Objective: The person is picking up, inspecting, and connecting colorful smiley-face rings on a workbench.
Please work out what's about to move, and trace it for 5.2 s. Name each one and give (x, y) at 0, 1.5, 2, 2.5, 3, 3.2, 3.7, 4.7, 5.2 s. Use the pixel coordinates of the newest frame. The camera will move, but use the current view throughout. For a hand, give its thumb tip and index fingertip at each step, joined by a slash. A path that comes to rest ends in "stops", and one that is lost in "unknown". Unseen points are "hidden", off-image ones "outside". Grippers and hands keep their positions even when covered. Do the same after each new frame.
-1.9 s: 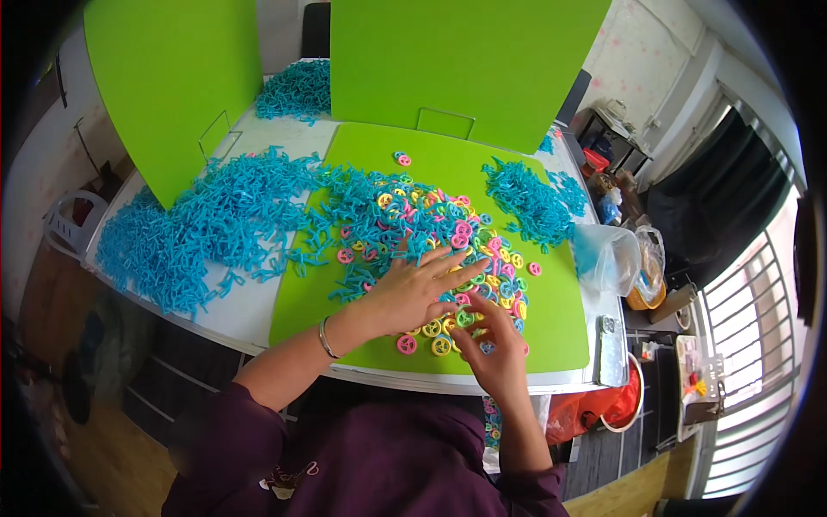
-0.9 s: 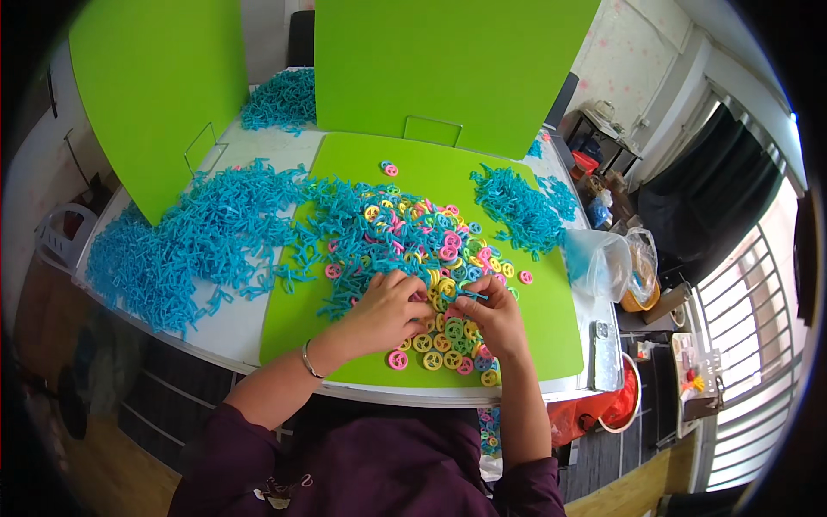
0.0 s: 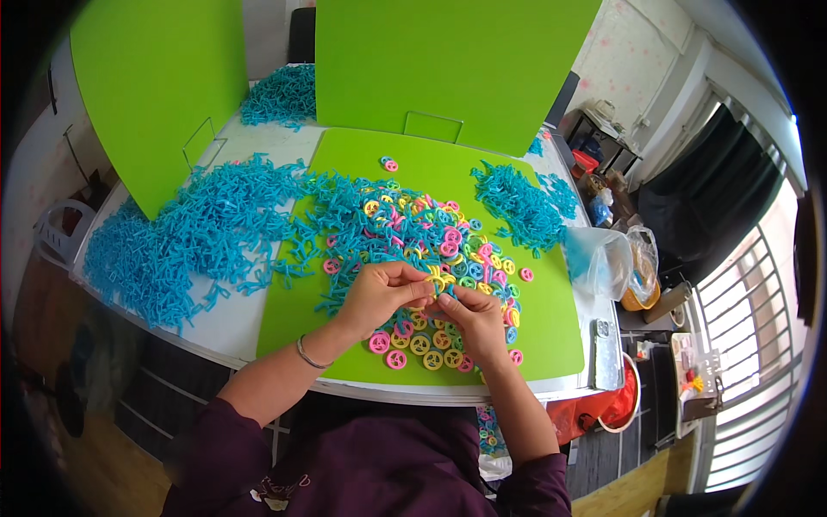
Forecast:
blue plastic connector: (448, 292) (482, 292) (453, 297) hidden hidden hidden hidden hidden hidden
yellow plastic ring: (437, 280) hidden hidden hidden (450, 325) hidden hidden (454, 319) (469, 323)
yellow plastic ring: (420, 344) (421, 343) (428, 294) (427, 298) (432, 286) (425, 275) (426, 292) (437, 287) (473, 291)
left hand: (425, 284)/(427, 279) (427, 343)/(426, 327) (428, 282)/(427, 291) (426, 283)/(425, 292) (429, 280)/(430, 289) (415, 263)/(421, 271) (421, 279)/(420, 288) (434, 295)/(425, 296) (413, 271)/(402, 270)
right hand: (443, 297)/(436, 290) (493, 276)/(484, 265) (459, 293)/(449, 278) (444, 300)/(435, 293) (443, 291)/(438, 277) (452, 286)/(448, 272) (439, 301)/(434, 292) (446, 295)/(443, 281) (485, 298)/(477, 287)

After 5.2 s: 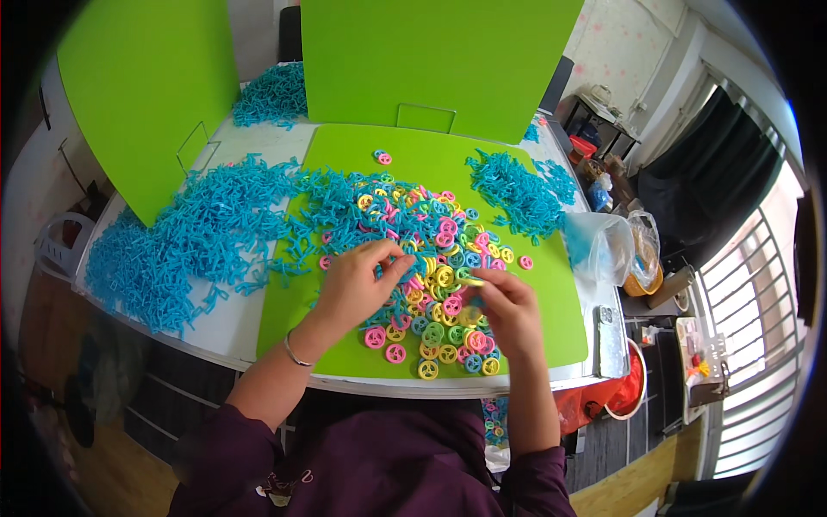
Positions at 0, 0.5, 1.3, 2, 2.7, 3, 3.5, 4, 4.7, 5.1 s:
blue plastic connector: hidden hidden hidden (471, 266) (439, 266) (436, 269) (434, 268) (427, 281) (476, 286) (467, 292)
green plastic ring: hidden hidden hidden (426, 283) (424, 262) (426, 267) (428, 268) (414, 262) (478, 304) (471, 312)
left hand: (410, 264)/(399, 263) (397, 320)/(399, 307) (414, 284)/(413, 278) (425, 284)/(420, 284) (412, 268)/(414, 264) (413, 271)/(416, 266) (413, 270)/(416, 265) (405, 261)/(406, 245) (436, 344)/(441, 327) (434, 338)/(434, 328)
right hand: (484, 288)/(476, 278) (546, 417)/(542, 393) (413, 299)/(406, 289) (480, 240)/(460, 246) (439, 277)/(433, 263) (433, 285)/(435, 263) (435, 282)/(435, 260) (453, 286)/(441, 266) (482, 266)/(468, 259) (469, 274)/(459, 265)

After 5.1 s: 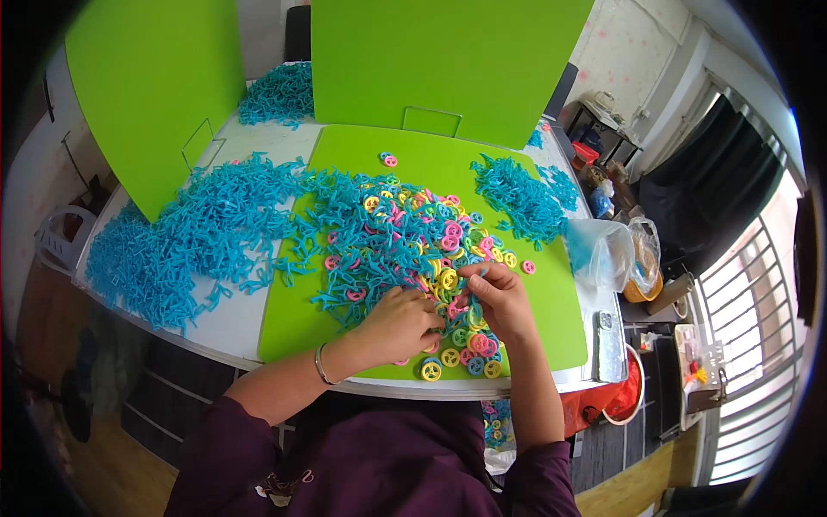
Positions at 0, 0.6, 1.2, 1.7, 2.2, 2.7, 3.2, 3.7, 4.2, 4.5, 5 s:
blue plastic connector: (470, 295) (467, 290) (455, 297) (454, 300) (449, 304) (443, 288) (454, 295) (517, 423) hidden hidden hidden
green plastic ring: (474, 314) (471, 312) (462, 316) (455, 319) (453, 323) (439, 312) hidden hidden hidden hidden hidden
left hand: (437, 340)/(437, 330) (428, 326)/(421, 311) (429, 280)/(437, 273) (428, 288)/(438, 276) (426, 286)/(439, 275) (423, 282)/(434, 272) (431, 288)/(435, 248) (419, 324)/(420, 305) (397, 318)/(399, 303) (413, 303)/(410, 290) (427, 288)/(431, 281)
right hand: (473, 277)/(463, 268) (470, 275)/(463, 270) (459, 274)/(454, 282) (459, 274)/(454, 281) (452, 279)/(449, 287) (441, 289)/(447, 283) (442, 299)/(444, 281) (531, 427)/(524, 410) (451, 316)/(465, 313) (443, 306)/(453, 299) (444, 302)/(445, 287)

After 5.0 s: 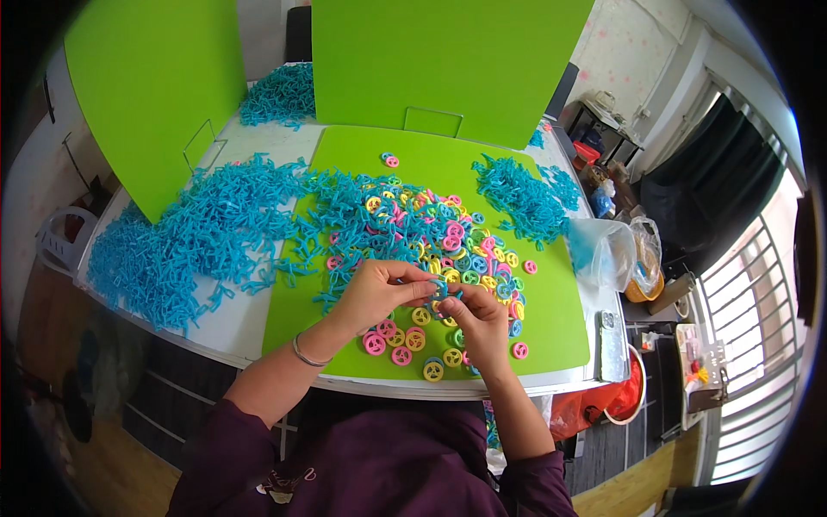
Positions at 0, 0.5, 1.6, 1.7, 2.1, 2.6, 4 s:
blue plastic connector: (450, 295) (447, 297) (509, 302) (515, 298) (511, 291) (502, 297) (455, 311)
blue plastic ring: (438, 288) (439, 291) (498, 323) (508, 322) (508, 316) (497, 316) (451, 331)
left hand: (429, 288)/(432, 281) (429, 289)/(433, 284) (456, 344)/(467, 329) (462, 376)/(481, 354) (436, 351)/(458, 336) (450, 350)/(451, 331) (428, 292)/(439, 290)
right hand: (446, 303)/(446, 287) (443, 306)/(447, 283) (518, 291)/(510, 282) (523, 288)/(518, 276) (523, 284)/(517, 276) (513, 287)/(509, 279) (461, 297)/(455, 293)

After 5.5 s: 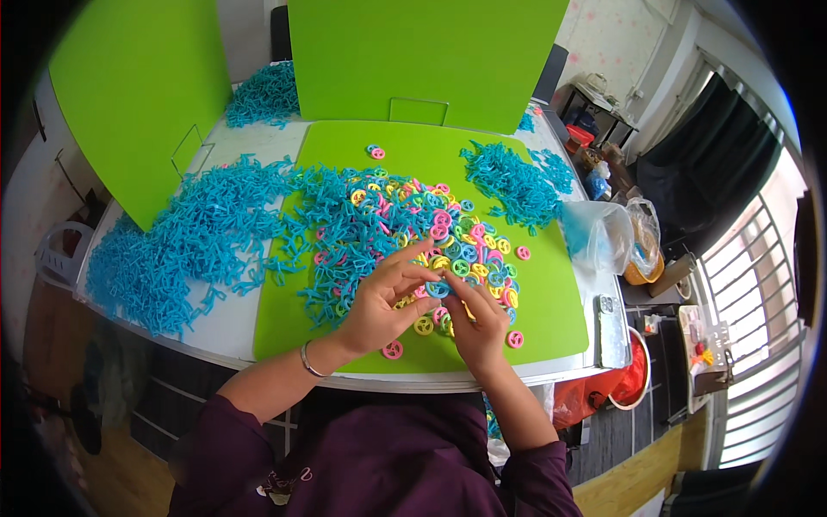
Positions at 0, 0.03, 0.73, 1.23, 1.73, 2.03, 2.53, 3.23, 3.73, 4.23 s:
blue plastic connector: hidden hidden hidden hidden hidden hidden (458, 278) (438, 288) stops
yellow plastic ring: hidden hidden hidden hidden hidden hidden hidden (427, 279) (420, 264) (428, 276)
left hand: (432, 302)/(437, 276) (433, 303)/(437, 274) (385, 297)/(377, 290) (405, 285)/(401, 278) (410, 310)/(406, 286) (405, 314)/(402, 294) (408, 316)/(413, 299) (420, 282)/(424, 276) (414, 266)/(419, 266) (419, 274)/(422, 272)
right hand: (447, 298)/(449, 275) (448, 299)/(450, 275) (527, 424)/(517, 403) (439, 308)/(440, 282) (450, 277)/(448, 270) (446, 285)/(453, 271) (448, 289)/(448, 273) (433, 293)/(431, 283) (431, 291)/(427, 284) (433, 291)/(437, 274)

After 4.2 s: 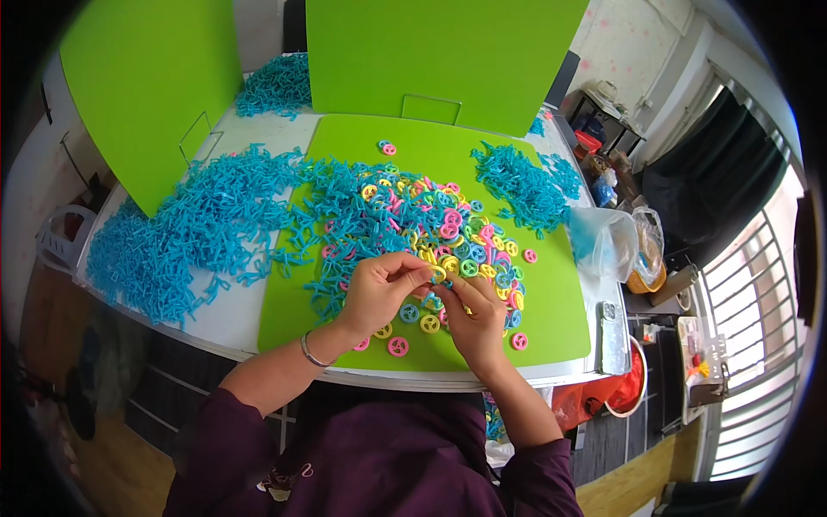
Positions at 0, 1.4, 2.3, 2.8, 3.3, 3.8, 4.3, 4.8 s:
blue plastic connector: (445, 283) (461, 299) hidden hidden hidden hidden hidden (454, 296)
yellow plastic ring: (437, 274) (460, 324) hidden hidden hidden hidden (445, 315) (453, 314)
yellow plastic ring: (429, 323) (433, 299) (429, 293) (446, 308) (430, 286) (433, 289) (440, 277) (443, 273)
left hand: (428, 272)/(431, 270) (435, 307)/(432, 294) (430, 277)/(428, 290) (438, 292)/(437, 307) (423, 272)/(426, 285) (427, 279)/(422, 289) (430, 274)/(424, 279) (432, 269)/(424, 277)
right hand: (440, 290)/(446, 273) (471, 284)/(459, 284) (439, 298)/(439, 296) (448, 278)/(446, 277) (438, 294)/(436, 286) (445, 286)/(444, 284) (451, 276)/(446, 280) (460, 272)/(448, 269)

